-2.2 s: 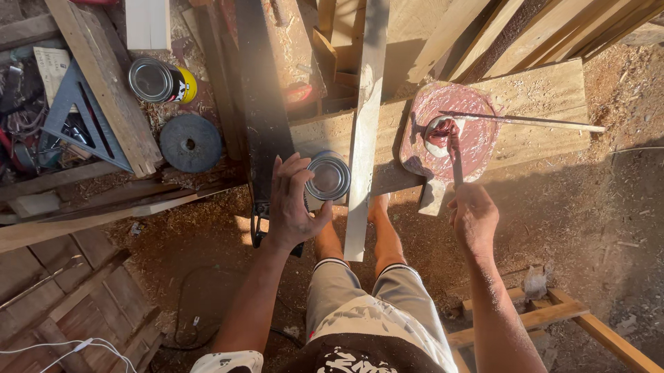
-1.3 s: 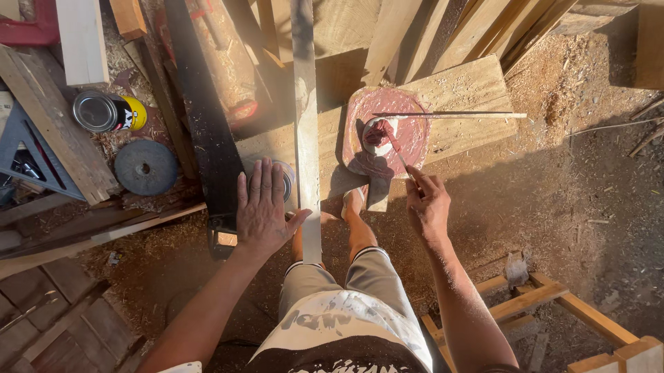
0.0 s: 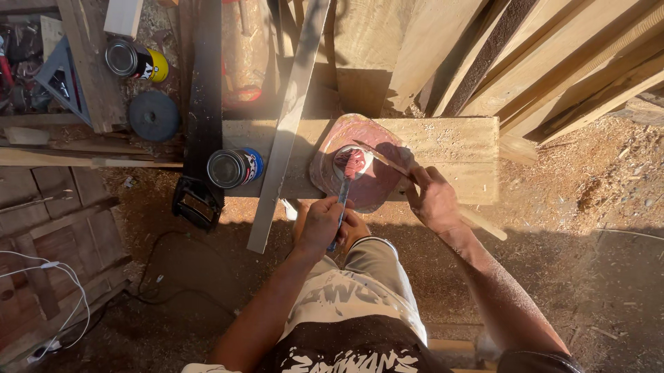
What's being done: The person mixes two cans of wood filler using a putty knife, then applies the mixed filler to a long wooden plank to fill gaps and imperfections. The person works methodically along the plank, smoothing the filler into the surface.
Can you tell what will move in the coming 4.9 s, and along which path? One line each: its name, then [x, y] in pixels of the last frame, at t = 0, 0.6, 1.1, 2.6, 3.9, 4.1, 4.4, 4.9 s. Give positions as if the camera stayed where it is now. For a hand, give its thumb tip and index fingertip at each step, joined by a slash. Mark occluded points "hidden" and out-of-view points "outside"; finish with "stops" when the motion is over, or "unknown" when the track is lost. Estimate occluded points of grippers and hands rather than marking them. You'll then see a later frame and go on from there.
thin wooden mixing stick: [427, 188] [412, 216] [418, 201] [404, 216] [440, 161] [438, 152] stops
left hand: [340, 205]/[350, 206] [342, 201]/[353, 202] [338, 206]/[350, 206] [336, 201]/[350, 208] [326, 213]/[331, 228] [330, 211]/[328, 229] [335, 208]/[332, 227] [322, 226]/[330, 244]
right hand: [411, 181]/[412, 172] [390, 204]/[388, 197] [396, 191]/[395, 181] [389, 209]/[387, 195] [425, 165]/[428, 158] [418, 186]/[421, 178] [382, 213]/[381, 212] [342, 203]/[339, 208]

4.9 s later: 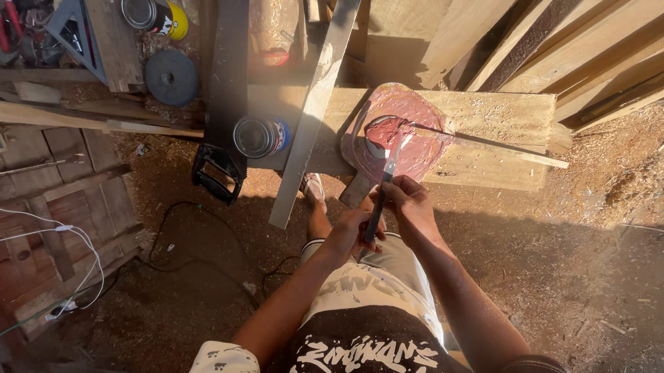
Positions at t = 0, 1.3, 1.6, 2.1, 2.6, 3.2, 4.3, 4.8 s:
metal putty knife: [384, 186] [325, 212] [301, 237] [274, 250] [302, 284] [335, 314] [341, 262] [411, 285]
long pale wooden plank: [315, 104] [302, 139] [301, 144] [298, 155] [339, 165] [333, 176] [351, 165] [362, 164]
left hand: [359, 208]/[367, 226] [281, 269]/[281, 246] [270, 278]/[276, 250] [255, 287]/[269, 263] [267, 315]/[283, 290] [269, 340]/[285, 317] [265, 356]/[289, 319] [265, 359]/[292, 322]
right hand: [385, 185]/[381, 190] [333, 230]/[337, 214] [306, 252]/[308, 236] [292, 266]/[284, 251] [324, 299]/[311, 287] [357, 334]/[347, 317] [363, 287]/[345, 266] [425, 321]/[422, 294]

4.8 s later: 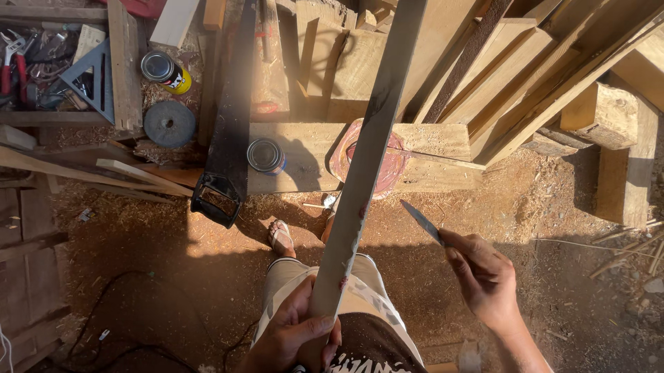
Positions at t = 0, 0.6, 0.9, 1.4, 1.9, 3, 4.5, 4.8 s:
metal putty knife: [431, 229] [385, 205] [379, 203] [421, 208] [372, 186] [390, 166] [401, 195] [388, 179]
long pale wooden plank: [371, 150] [367, 148] [361, 146] [352, 143] [344, 144] [334, 155] [254, 159] [272, 162]
left hand: [330, 315]/[340, 287] [332, 317]/[340, 285] [326, 316]/[334, 287] [323, 316]/[331, 289] [318, 321]/[326, 290] [298, 320]/[301, 286] [260, 294]/[259, 278] [272, 297]/[271, 282]
right hand: [448, 254]/[441, 232] [394, 222]/[394, 212] [392, 215]/[391, 208] [433, 231]/[427, 224] [385, 202]/[372, 205] [418, 178]/[404, 165] [418, 208]/[413, 198] [408, 190]/[404, 188]

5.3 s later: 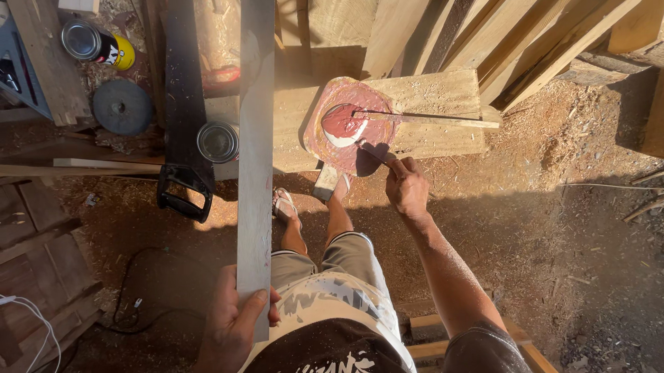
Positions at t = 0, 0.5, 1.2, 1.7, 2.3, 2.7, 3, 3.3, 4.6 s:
metal putty knife: [380, 155] [379, 168] [378, 191] [367, 202] [331, 219] [401, 218] [293, 237] [312, 229] [312, 215]
long pale wooden plank: [256, 145] [262, 142] [267, 141] [296, 123] [297, 121] [258, 117] [260, 109] [235, 121] [273, 83]
left hand: [261, 290]/[261, 276] [268, 287]/[267, 274] [270, 282]/[270, 268] [283, 282]/[293, 257] [284, 290]/[296, 256] [258, 289]/[269, 257] [259, 291]/[272, 249] [239, 294]/[255, 248] [253, 284]/[252, 264]
right hand: [393, 169]/[388, 161] [390, 175]/[384, 173] [389, 197]/[384, 209] [380, 217]/[373, 200] [363, 241]/[348, 220] [412, 230]/[406, 219] [317, 258]/[307, 235] [350, 246]/[332, 227] [337, 224]/[306, 200]

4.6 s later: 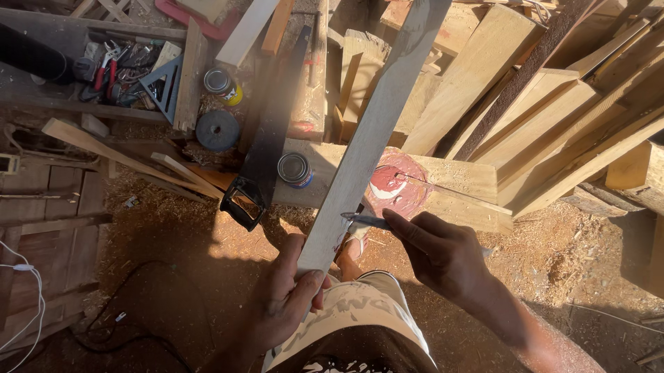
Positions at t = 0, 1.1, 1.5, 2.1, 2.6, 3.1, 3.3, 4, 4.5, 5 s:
metal putty knife: [382, 224] [416, 235] [404, 220] [404, 212] [412, 213] [410, 214] [419, 236] [384, 205] [329, 179] [272, 135]
long pale wooden plank: [371, 135] [317, 169] [335, 167] [339, 167] [335, 167] [336, 168] [324, 162] [249, 98] [266, 71] [263, 75]
left hand: [316, 273]/[317, 258] [282, 298]/[286, 278] [292, 304]/[294, 290] [301, 298]/[302, 284] [296, 298]/[298, 287] [298, 296]/[299, 288] [292, 287]/[293, 277] [238, 214]/[225, 212] [260, 160]/[249, 154] [246, 178]/[234, 163]
right hand: [396, 236]/[384, 210] [422, 252]/[419, 238] [411, 234]/[408, 220] [412, 222]/[409, 212] [417, 220]/[413, 208] [421, 224]/[414, 217] [433, 248]/[425, 239] [381, 222]/[383, 215] [316, 185]/[326, 180] [269, 146]/[271, 138]

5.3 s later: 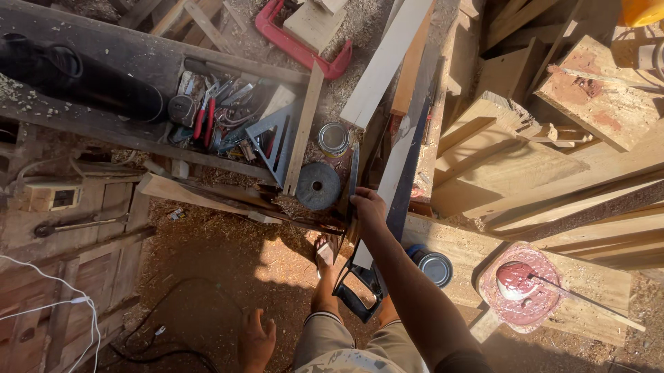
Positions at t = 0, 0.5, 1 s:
metal putty knife: [353, 184] [319, 154] [315, 173]
thin wooden mixing stick: [586, 301] [586, 301] [575, 310]
left hand: [274, 319]/[263, 309] [267, 327]/[264, 329] [421, 352]/[414, 335]
right hand: [352, 196]/[352, 189] [321, 175]/[326, 169] [577, 324]/[571, 307]

